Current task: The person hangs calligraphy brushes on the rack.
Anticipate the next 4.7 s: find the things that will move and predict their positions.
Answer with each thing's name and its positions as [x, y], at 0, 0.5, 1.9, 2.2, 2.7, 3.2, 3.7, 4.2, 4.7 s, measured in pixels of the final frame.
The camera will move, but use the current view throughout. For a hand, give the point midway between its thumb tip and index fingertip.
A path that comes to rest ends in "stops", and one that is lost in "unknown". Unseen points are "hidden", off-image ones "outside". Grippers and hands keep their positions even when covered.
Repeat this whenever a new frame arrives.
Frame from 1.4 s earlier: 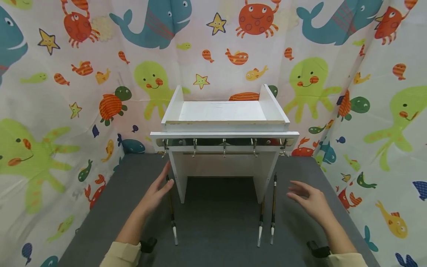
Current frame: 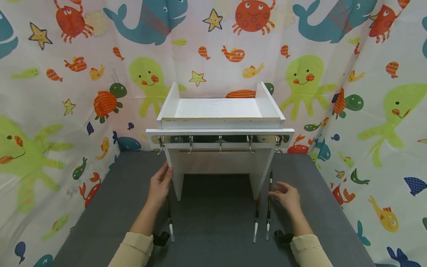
brown calligraphy brush with white tip: [270, 203] [270, 204] [282, 189] [284, 184] [286, 178] [272, 182] [256, 194] [250, 199] [249, 198]
right hand: [273, 187] [272, 192] [282, 177] [284, 172] [284, 170] [270, 177] [253, 189] [248, 193] [247, 190]

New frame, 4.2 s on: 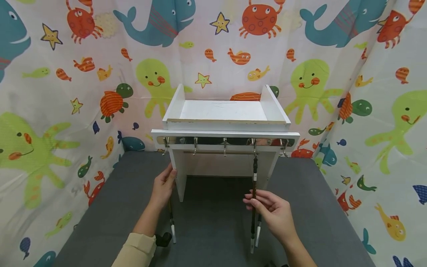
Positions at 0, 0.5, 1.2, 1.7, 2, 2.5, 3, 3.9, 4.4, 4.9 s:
brown calligraphy brush with white tip: [254, 202] [253, 201] [251, 183] stops
brown calligraphy brush with white tip: [260, 211] [260, 211] [260, 211] [260, 211] [260, 211] [260, 211] [265, 212] [278, 203] [285, 195] [287, 189]
right hand: [252, 195] [251, 193] [253, 182] [275, 180] [274, 183] [267, 194] [268, 197] [276, 193] [282, 188] [284, 184]

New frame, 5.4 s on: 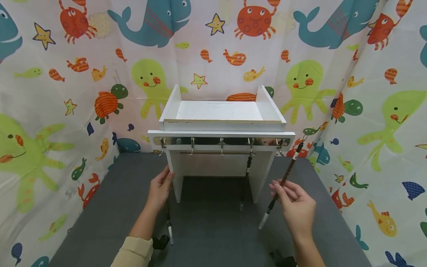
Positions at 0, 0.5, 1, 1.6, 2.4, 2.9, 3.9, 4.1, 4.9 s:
brown calligraphy brush with white tip: [282, 185] [266, 188] [242, 194] [229, 201] [227, 198] [223, 186] [219, 183] stops
right hand: [277, 181] [261, 186] [238, 194] [227, 200] [224, 196] [224, 189] [274, 165] [269, 166] [268, 168]

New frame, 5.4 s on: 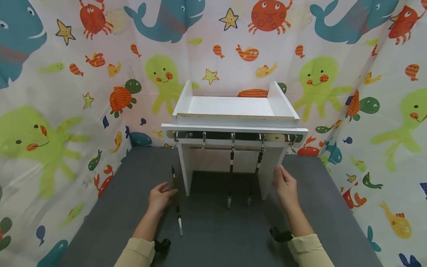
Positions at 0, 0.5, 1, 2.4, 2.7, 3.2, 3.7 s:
brown calligraphy brush with white tip: [177, 200] [177, 199] [175, 199] [166, 184] [173, 183] [199, 191] [201, 193]
left hand: [174, 185] [178, 186] [176, 191] [172, 179] [180, 180] [204, 190] [206, 191]

